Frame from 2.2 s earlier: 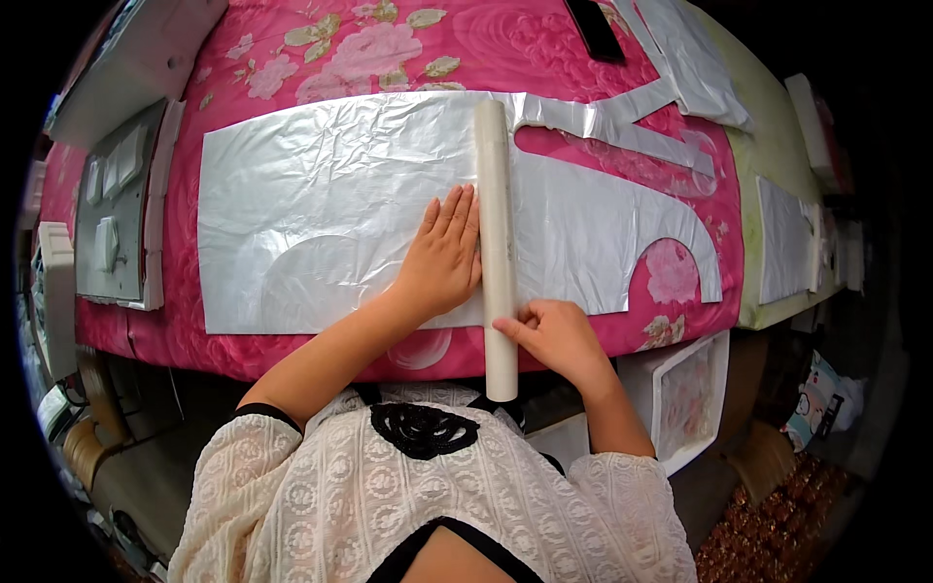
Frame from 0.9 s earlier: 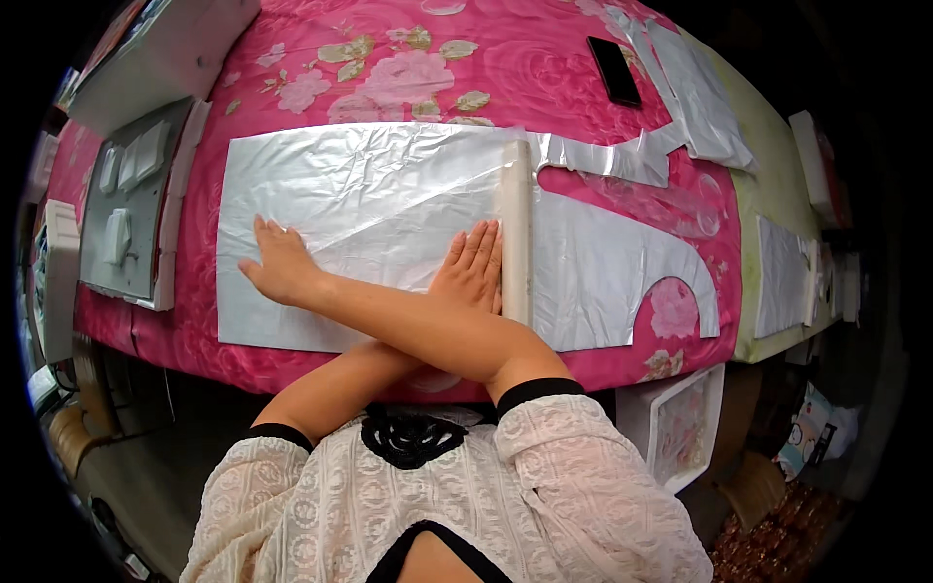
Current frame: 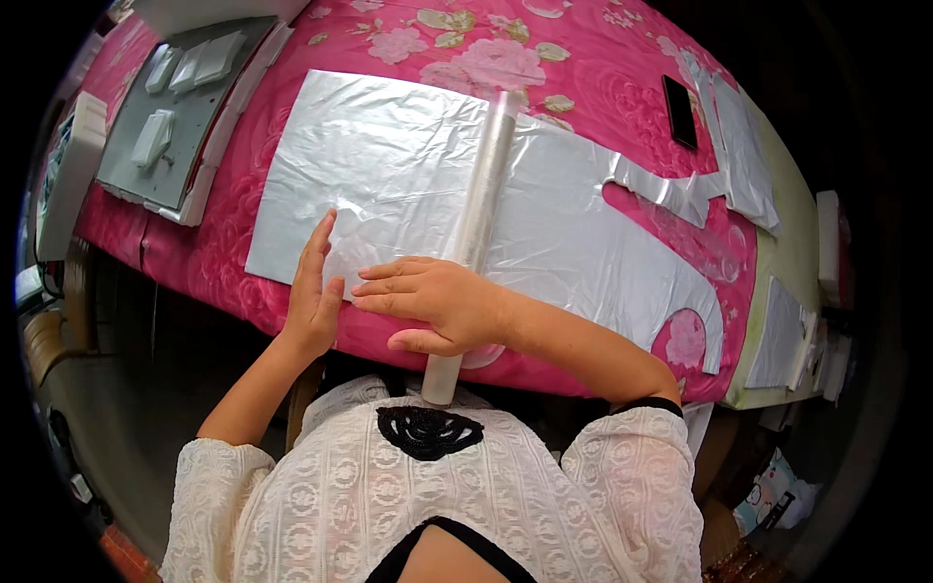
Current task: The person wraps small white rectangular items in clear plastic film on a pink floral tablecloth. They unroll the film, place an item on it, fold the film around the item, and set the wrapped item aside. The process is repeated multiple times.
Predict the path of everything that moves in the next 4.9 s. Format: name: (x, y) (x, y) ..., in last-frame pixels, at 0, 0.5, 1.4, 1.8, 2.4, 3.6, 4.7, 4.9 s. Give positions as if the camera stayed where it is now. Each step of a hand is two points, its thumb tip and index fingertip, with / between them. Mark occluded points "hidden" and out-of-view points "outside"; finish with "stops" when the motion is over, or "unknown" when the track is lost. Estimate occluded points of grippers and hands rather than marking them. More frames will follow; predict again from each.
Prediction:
cream plastic pipe: (471, 245) (366, 234) (384, 211) (416, 224) (422, 217) (390, 314) (453, 257) (453, 257)
thin clear plastic apron: (408, 197) (337, 206) (371, 173) (422, 188) (449, 178) (484, 225) (471, 211) (465, 215)
left hand: (346, 279)/(331, 218) (303, 334)/(274, 284) (346, 352)/(372, 322) (402, 350)/(404, 319) (385, 281)/(397, 277) (319, 385)/(340, 387) (430, 369)/(461, 305) (435, 375)/(462, 311)
right hand: (400, 329)/(375, 289) (329, 230)/(305, 184) (370, 108)/(375, 89) (408, 148)/(419, 136) (400, 197)/(420, 186) (560, 153)/(559, 160) (547, 113)/(542, 113) (519, 183)/(521, 153)

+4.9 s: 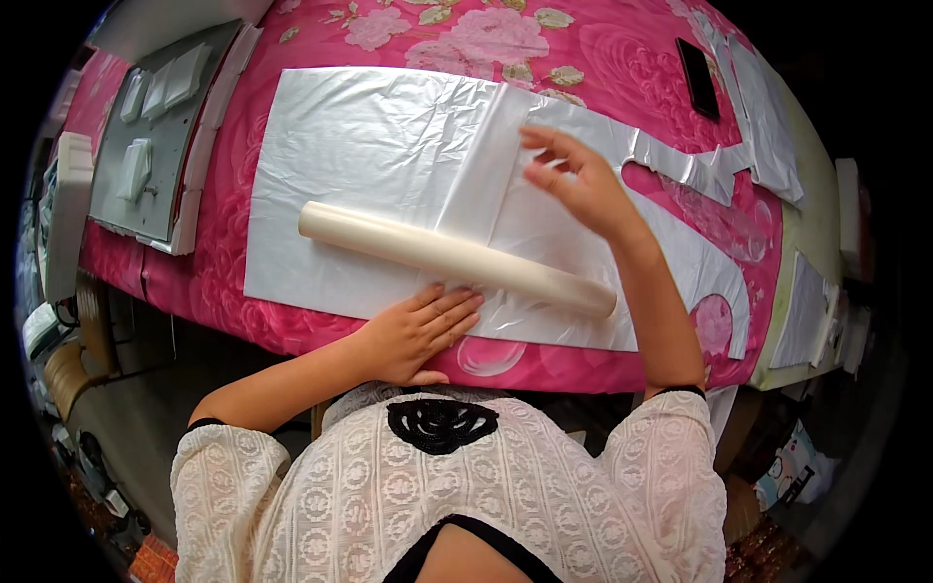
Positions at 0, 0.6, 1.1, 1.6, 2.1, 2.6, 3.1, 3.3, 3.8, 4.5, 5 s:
cream plastic pipe: (459, 259) (548, 204) (479, 112) (471, 123) stops
thin clear plastic apron: (471, 207) (469, 221) (462, 222) (452, 301) (454, 304) (462, 193) (465, 194) (471, 212) (468, 282) (461, 225) (468, 216)
left hand: (451, 381)/(474, 311) (452, 369)/(470, 299) (459, 371)/(478, 323) (453, 360)/(456, 347) (425, 282)/(451, 247) (460, 291)/(461, 225) (445, 259)/(458, 229) (446, 248)/(448, 240) (448, 335)/(465, 274) (445, 238)/(434, 183) (504, 281)/(470, 188)
right hand: (527, 171)/(527, 135) (581, 247)/(583, 204) (504, 129)/(488, 96) (493, 286)/(457, 266) (482, 271)/(467, 253) (481, 227)/(493, 221) (493, 230)/(475, 193) (501, 226)/(479, 197) (493, 282)/(475, 271) (481, 219)/(499, 247) (478, 230)/(500, 245)

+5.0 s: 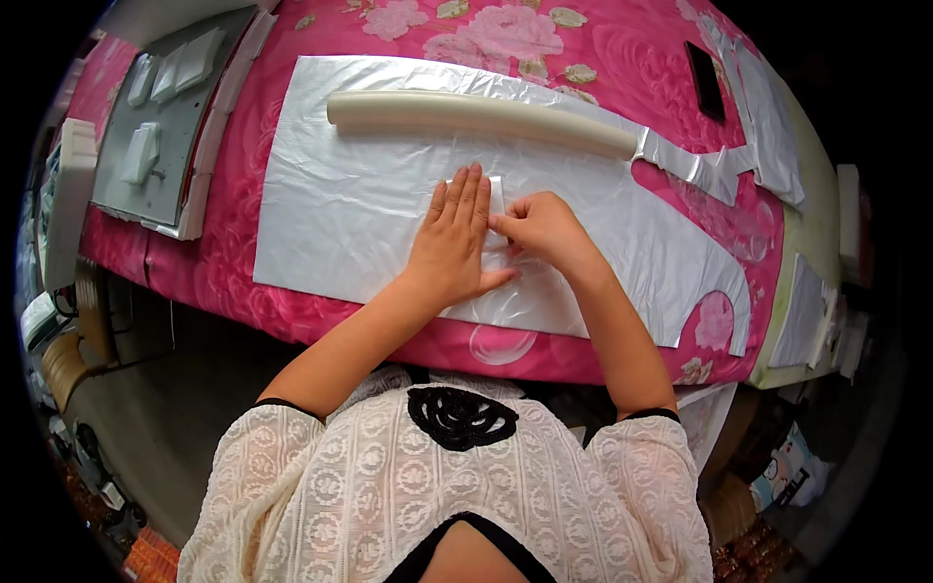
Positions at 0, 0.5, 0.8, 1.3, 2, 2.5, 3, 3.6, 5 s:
cream plastic pipe: (485, 117) (485, 117) (485, 117) (485, 117) (493, 128) (544, 217) (596, 259) (610, 258) (594, 254)
thin clear plastic apron: (480, 206) (464, 202) (361, 360) (368, 215) (334, 8) stops
thin clear plastic apron: (503, 240) (503, 240) (503, 240) (503, 240) (503, 240) (503, 240) (650, 265) (523, 235) (542, 211)
left hand: (513, 271)/(481, 179) (415, 320)/(418, 299) (374, 364)/(383, 364) (339, 195)/(339, 171) (403, 100)/(415, 49) (551, 284)/(564, 208) (584, 321)/(615, 268) (458, 220)/(456, 225) (556, 258)/(571, 208)
right hand: (488, 220)/(509, 236) (427, 229)/(434, 172) (338, 353)/(328, 302) (382, 257)/(382, 229) (574, 199)/(585, 155) (656, 259)/(672, 230) (733, 299)/(739, 298) (541, 363)/(578, 346) (618, 140)/(598, 156)

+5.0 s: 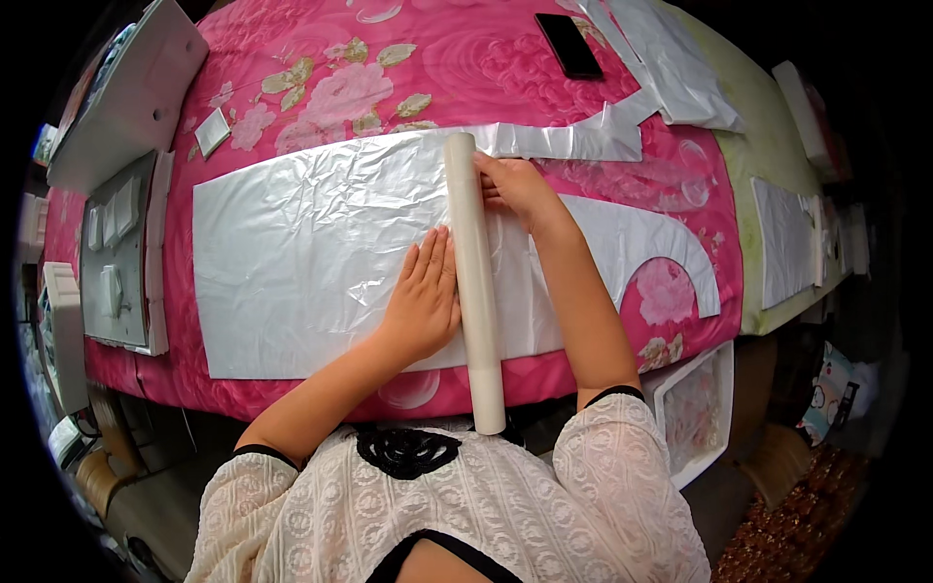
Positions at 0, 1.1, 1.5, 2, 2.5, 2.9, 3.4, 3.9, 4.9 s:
cream plastic pipe: (474, 280) (474, 280) (474, 280) (474, 280) (474, 280) (431, 288) (277, 308) (220, 319) (318, 357)
thin clear plastic apron: (408, 255) (370, 245) (375, 259) (373, 255) (372, 257) (369, 254) (331, 258) (287, 254) (372, 298)
left hand: (451, 292)/(448, 238) (455, 288)/(450, 239) (463, 291)/(453, 239) (392, 262)/(376, 213) (428, 164)/(447, 170) (290, 287)/(323, 272) (248, 412)/(245, 386) (261, 412)/(238, 382) (299, 422)/(329, 418)
right hand: (475, 152)/(466, 175) (224, 242)/(216, 228) (256, 250)/(250, 220) (445, 84)/(454, 85) (623, 190)/(635, 168) (413, 342)/(388, 289) (296, 320)/(266, 294) (201, 288)/(200, 229) (348, 193)/(364, 180)

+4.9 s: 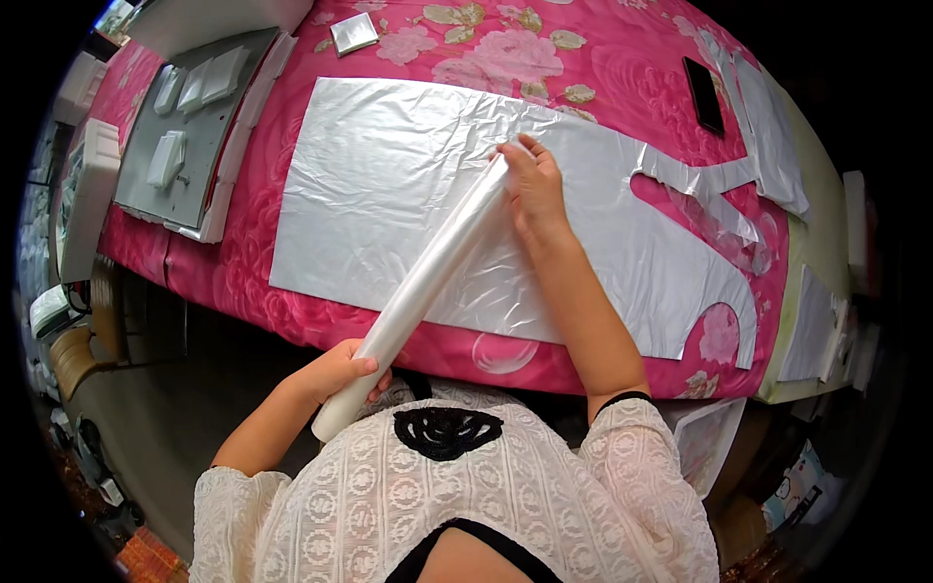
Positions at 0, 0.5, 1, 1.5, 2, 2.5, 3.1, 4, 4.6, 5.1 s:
cream plastic pipe: (415, 296) (410, 306) (375, 374) (469, 243) (473, 237) (474, 221) (489, 136) stops
thin clear plastic apron: (442, 255) (432, 272) (535, 202) (488, 216) (477, 225) (476, 244) (458, 310) (481, 217) (485, 209) (489, 245)
left hand: (376, 359)/(396, 362) (364, 374)/(401, 377) (327, 428)/(346, 418) (444, 307)/(464, 263) (473, 378)/(479, 306) (481, 387)/(486, 320) (444, 371)/(452, 348) (452, 242)/(448, 203) (470, 295)/(476, 238) (465, 295)/(459, 277)
right hand: (502, 146)/(510, 140) (485, 182)/(487, 188) (612, 123)/(608, 127) (538, 129)/(538, 132) (506, 268)/(502, 221) (522, 241)/(501, 212) (494, 307)/(460, 283) (499, 255)/(497, 256) (498, 252)/(495, 208) (511, 256)/(494, 239)

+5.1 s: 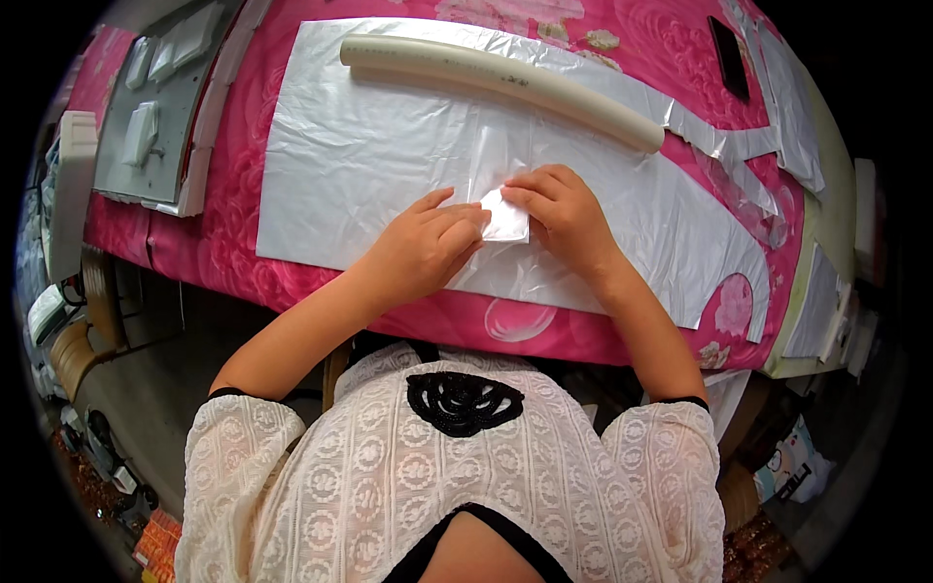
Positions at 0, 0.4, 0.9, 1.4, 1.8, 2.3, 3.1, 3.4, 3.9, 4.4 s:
cream plastic pipe: (507, 79) (507, 79) (507, 79) (507, 79) (507, 79) (507, 79) (507, 79) (525, 122) (608, 225) (624, 231)
thin clear plastic apron: (503, 201) (493, 232) (492, 189) (493, 193) (475, 165) (366, 329) outside stops
thin clear plastic apron: (503, 248) (503, 248) (503, 248) (503, 248) (503, 248) (503, 248) (503, 248) (503, 248) (503, 248) (612, 219)
left hand: (476, 257)/(470, 237) (463, 267)/(472, 215) (474, 207)/(461, 141) (523, 246)/(496, 154) (398, 309)/(414, 298) (377, 339)/(376, 327) (379, 267)/(373, 219) (483, 259)/(489, 190) (588, 304)/(614, 221) (628, 277)/(624, 231)
right hand: (527, 213)/(509, 194) (517, 242)/(507, 228) (513, 196)/(519, 216) (526, 220)/(542, 203) (446, 196)/(441, 137) (378, 328)/(364, 305) (421, 11)/outside (585, 209)/(599, 162) (736, 265)/(745, 251) (646, 276)/(656, 269)

